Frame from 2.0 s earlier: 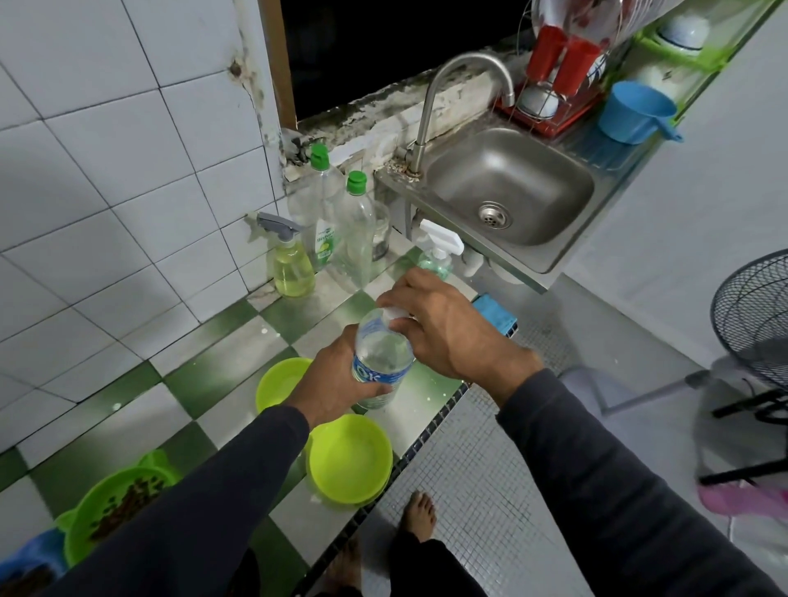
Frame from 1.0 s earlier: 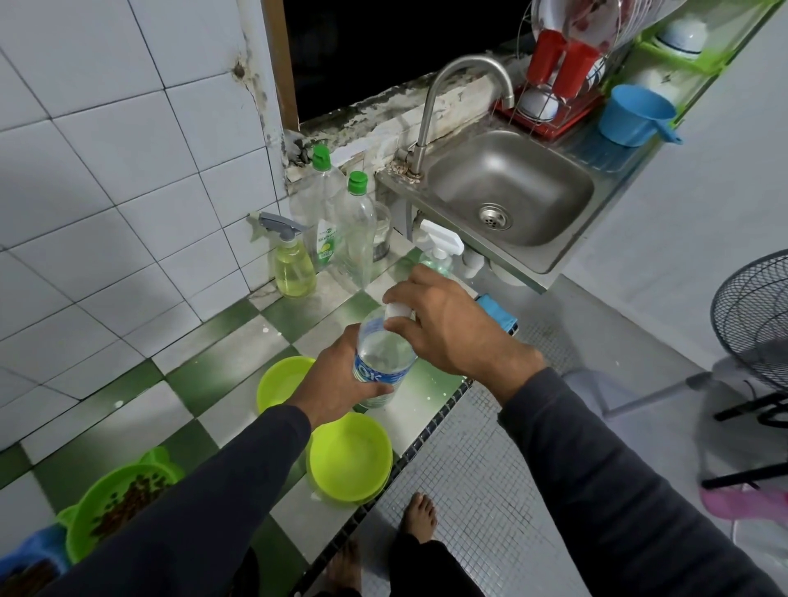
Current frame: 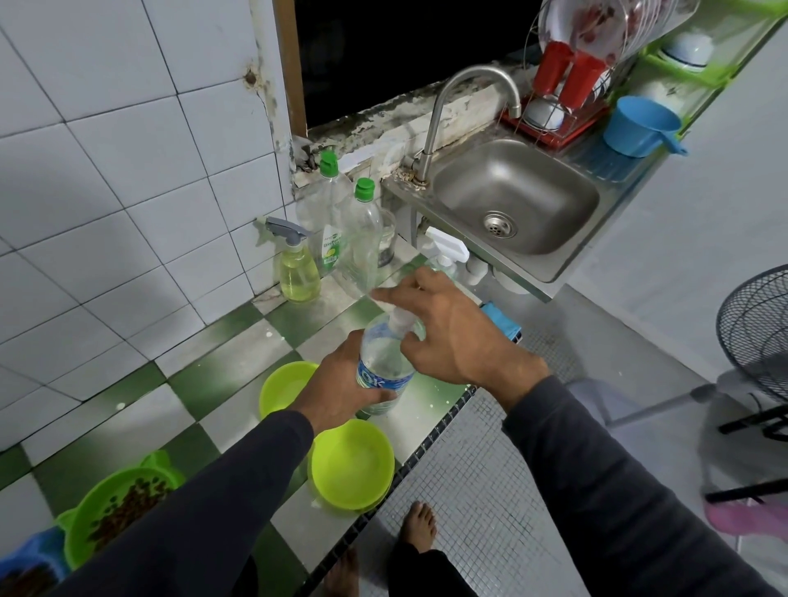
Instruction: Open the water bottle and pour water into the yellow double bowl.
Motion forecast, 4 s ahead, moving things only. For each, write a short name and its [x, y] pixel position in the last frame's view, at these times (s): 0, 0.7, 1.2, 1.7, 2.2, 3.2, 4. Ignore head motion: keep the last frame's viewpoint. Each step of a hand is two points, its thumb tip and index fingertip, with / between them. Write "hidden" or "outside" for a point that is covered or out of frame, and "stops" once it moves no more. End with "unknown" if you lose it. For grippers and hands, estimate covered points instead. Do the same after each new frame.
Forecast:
clear water bottle with blue label: [385, 366] [387, 361] [388, 363] [389, 360] [390, 359] [387, 356] [436, 421]
white bottle cap: [401, 319] [444, 322] hidden hidden hidden hidden hidden
left hand: [395, 394]/[378, 339] [397, 396]/[378, 340] [398, 396]/[379, 339] [400, 397]/[380, 338] [406, 363]/[385, 300] [395, 344]/[383, 300] [429, 410]/[400, 351]
right hand: [404, 334]/[378, 292] [437, 329]/[435, 316] [408, 434]/[408, 413] [397, 431]/[412, 394] [366, 412]/[394, 367] [369, 402]/[392, 361] [427, 472]/[443, 405]

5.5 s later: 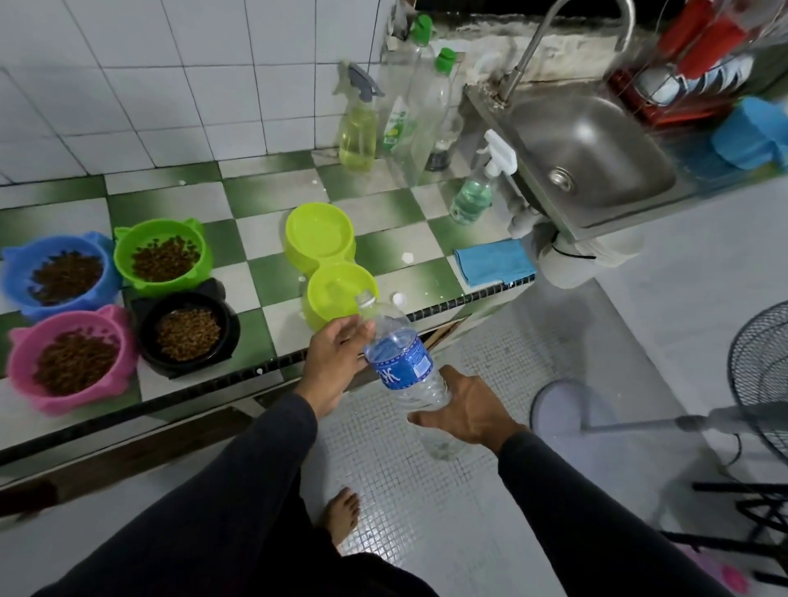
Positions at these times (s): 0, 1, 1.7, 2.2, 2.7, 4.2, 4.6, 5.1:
left hand: [372, 321]/[366, 319] [359, 315]/[362, 319] stops

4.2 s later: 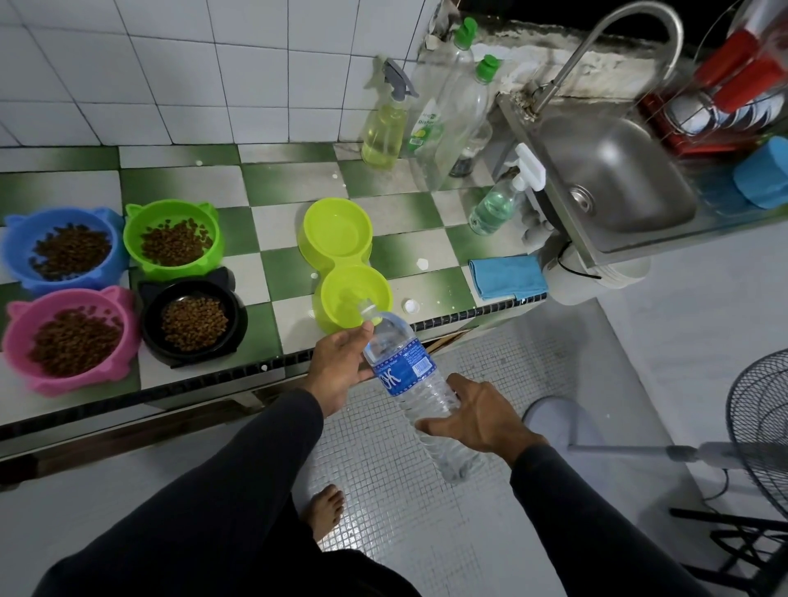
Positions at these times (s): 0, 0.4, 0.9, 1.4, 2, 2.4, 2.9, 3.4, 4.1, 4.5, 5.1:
clear water bottle with blue label: [414, 384] [413, 383] [413, 384] [414, 384] [420, 374] [422, 346] [408, 303] [403, 293] stops
left hand: [371, 322]/[376, 329] [370, 320]/[377, 328] [370, 321]/[375, 328] [372, 321]/[378, 328] [382, 311]/[386, 313] [384, 284]/[385, 286] [366, 244]/[369, 247] [361, 237]/[368, 248] [353, 239]/[359, 253] stops
right hand: [417, 420]/[437, 398] [417, 417]/[437, 397] [418, 418]/[438, 397] [418, 419]/[439, 398] [420, 414]/[443, 388] [422, 387]/[437, 361] [408, 342]/[425, 318] [406, 329]/[426, 311] stops

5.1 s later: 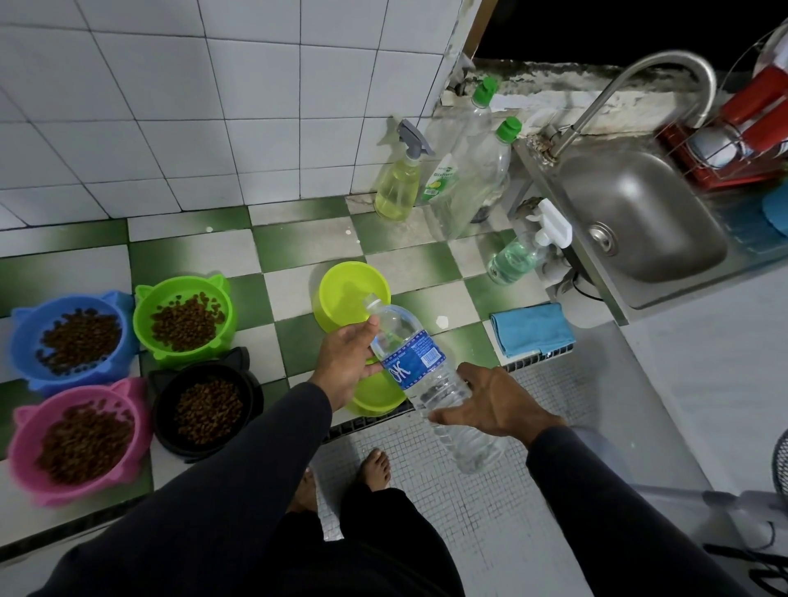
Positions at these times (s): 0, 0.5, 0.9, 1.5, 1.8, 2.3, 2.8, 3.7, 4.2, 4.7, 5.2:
clear water bottle with blue label: [426, 375] [426, 376] [427, 377] [428, 376] [427, 376] [426, 374] [432, 343] [468, 282] [462, 294] [463, 298] [476, 296]
left hand: [375, 318]/[380, 328] [375, 318]/[381, 330] [373, 320]/[379, 330] [376, 320]/[380, 329] [375, 319]/[379, 328] [377, 316]/[382, 324] [400, 284]/[395, 283] [492, 263]/[477, 212] [489, 286]/[477, 237] [486, 293]/[480, 245] [482, 298]/[477, 249]
right hand: [430, 415]/[453, 392] [431, 417]/[455, 392] [432, 420]/[455, 394] [433, 416]/[455, 392] [433, 416]/[455, 392] [431, 415]/[454, 391] [432, 392]/[454, 361] [436, 323]/[468, 283] [436, 335]/[461, 295] [434, 340]/[460, 310] [424, 383]/[432, 359]

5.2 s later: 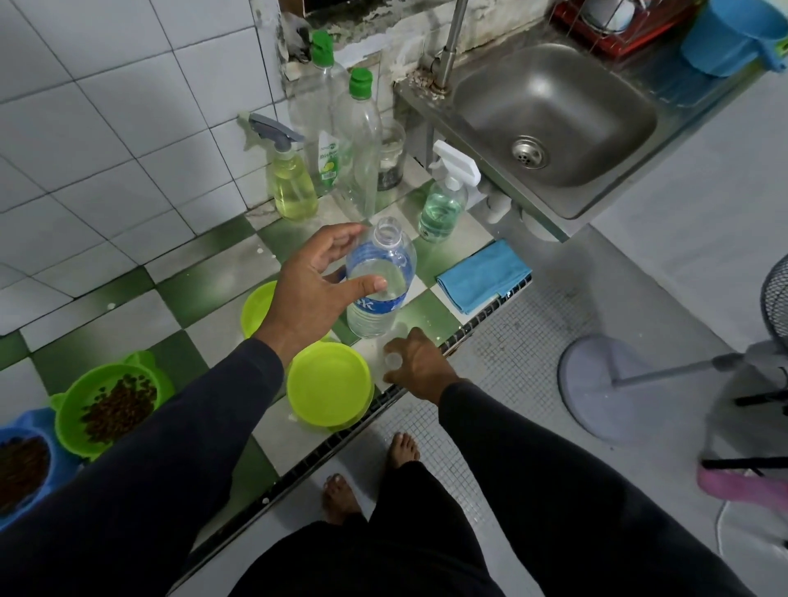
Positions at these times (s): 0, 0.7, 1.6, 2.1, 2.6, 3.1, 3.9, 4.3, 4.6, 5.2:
white bottle cap: [393, 361] [416, 309] [390, 224] stops
left hand: [383, 283]/[362, 232] [384, 284]/[366, 232] [388, 310]/[365, 254] stops
right hand: [384, 376]/[387, 348] [404, 318]/[415, 301] [397, 234]/[383, 210] [393, 237]/[382, 215] [412, 244]/[382, 210] [388, 243]/[379, 217] [372, 247]/[373, 207] [359, 250]/[392, 218] [375, 245]/[393, 230] [373, 238]/[388, 221]

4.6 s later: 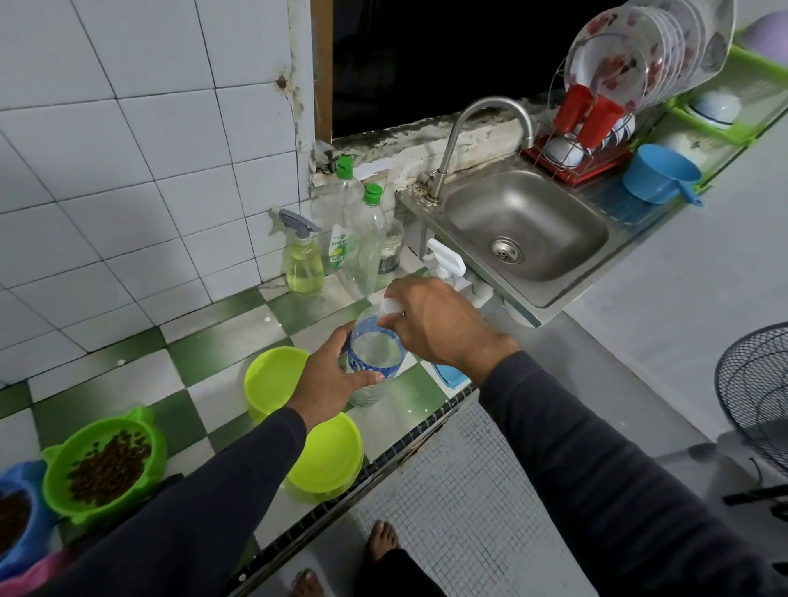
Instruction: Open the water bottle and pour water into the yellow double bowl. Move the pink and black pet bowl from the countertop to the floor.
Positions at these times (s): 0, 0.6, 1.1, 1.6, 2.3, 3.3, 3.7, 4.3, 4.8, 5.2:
clear water bottle with blue label: [373, 354] [373, 356] [362, 368] stops
pink cat-ear pet bowl: [34, 575] [34, 575] [34, 575] [34, 575] [34, 575] [34, 575] outside outside outside outside
black cat-ear pet bowl: hidden hidden hidden [164, 548] [164, 548] [164, 548] [159, 547] [164, 545] [145, 559] [119, 537]
left hand: [382, 378]/[367, 329] [383, 381]/[366, 332] [356, 366]/[340, 321] [251, 383]/[236, 347] outside outside outside outside outside outside
right hand: [380, 319]/[394, 308] [378, 314]/[391, 300] [380, 322]/[391, 293] [333, 361]/[338, 310] [182, 544]/[184, 479] outside/[151, 582] [165, 588]/[189, 531] [178, 572]/[196, 542] [144, 588]/[158, 535] [120, 572]/[149, 510]

